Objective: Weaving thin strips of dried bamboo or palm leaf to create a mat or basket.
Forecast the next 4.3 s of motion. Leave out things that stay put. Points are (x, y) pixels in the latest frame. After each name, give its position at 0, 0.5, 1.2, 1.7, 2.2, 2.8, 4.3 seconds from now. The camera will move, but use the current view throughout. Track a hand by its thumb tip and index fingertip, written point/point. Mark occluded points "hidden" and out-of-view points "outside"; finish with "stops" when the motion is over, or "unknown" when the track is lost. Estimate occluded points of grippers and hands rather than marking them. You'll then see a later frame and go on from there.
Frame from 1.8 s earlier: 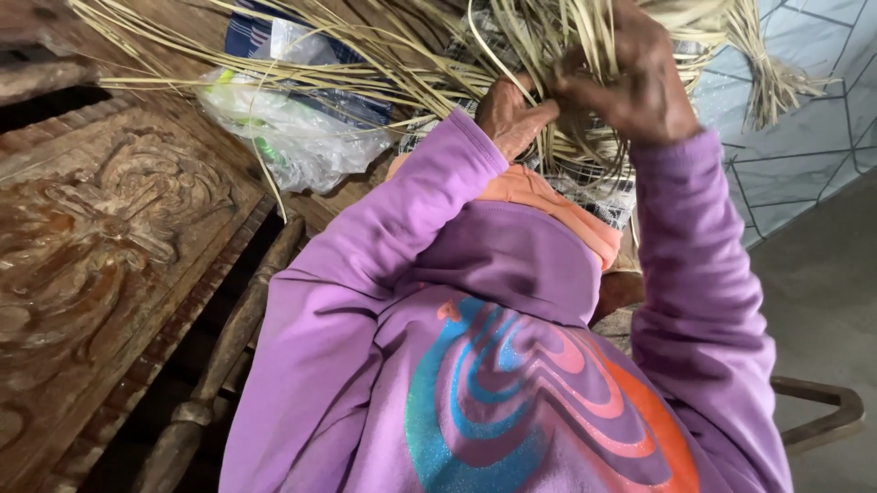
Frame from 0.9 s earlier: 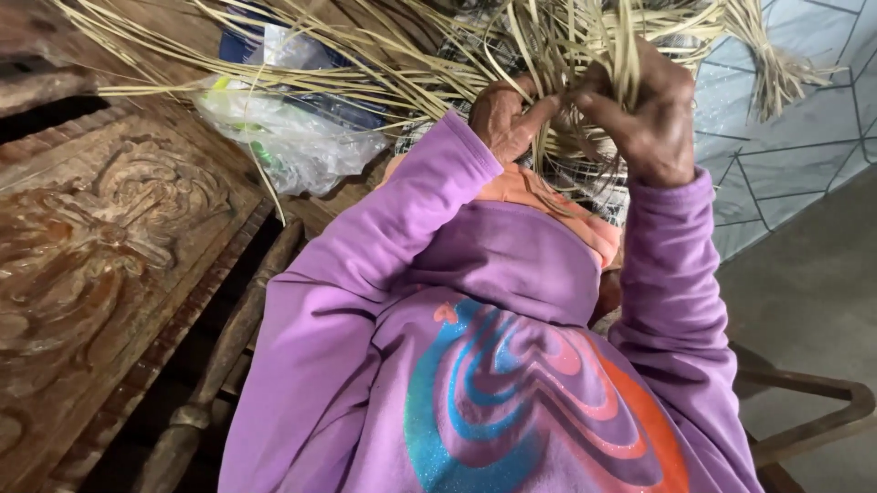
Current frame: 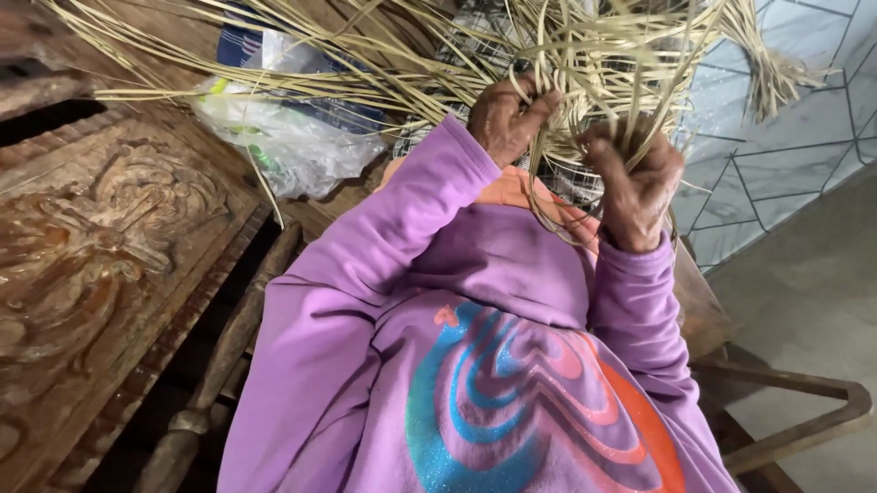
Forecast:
partly woven bunch of dried palm strips: (575, 85) (564, 78) (609, 83) (610, 99) (611, 91) outside (611, 68)
left hand: (559, 93)/(550, 88) (563, 100)/(554, 97) (599, 61)/(567, 39) (577, 71)/(537, 52) (588, 81)/(535, 44) (402, 38)/(383, 27) (591, 74)/(577, 76)
right hand: (595, 138)/(588, 135) (577, 91)/(578, 99) (619, 130)/(605, 135) (666, 172)/(655, 179) (661, 119)/(666, 116) (427, 51)/(438, 39) (601, 104)/(611, 101)

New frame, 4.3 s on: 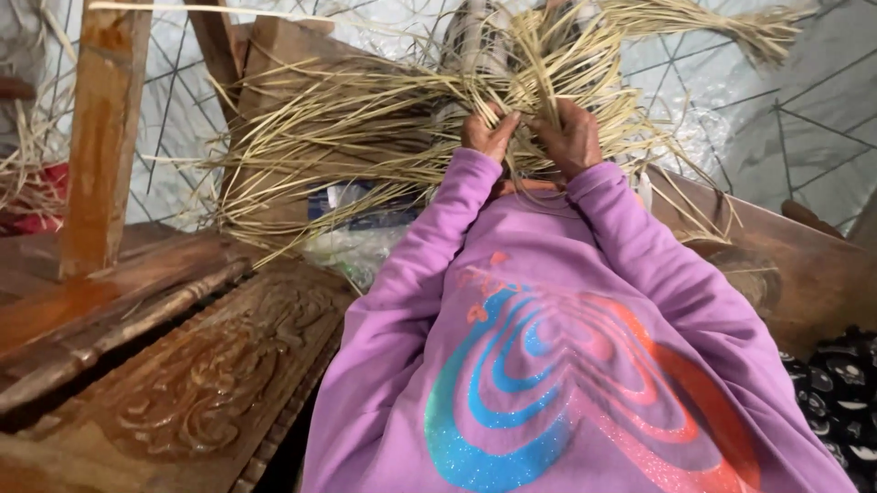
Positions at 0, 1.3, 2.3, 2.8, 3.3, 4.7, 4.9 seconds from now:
left hand: (512, 112)/(508, 119) (519, 122)/(493, 140) (521, 112)/(477, 118) (527, 114)/(487, 115) (534, 119)/(513, 121) (519, 121)/(498, 122) (520, 120)/(488, 118)
right hand: (530, 125)/(537, 120) (516, 108)/(533, 110) (543, 91)/(555, 104) (542, 117)/(544, 119) (541, 117)/(544, 125) (534, 137)/(549, 142) (535, 135)/(540, 143)

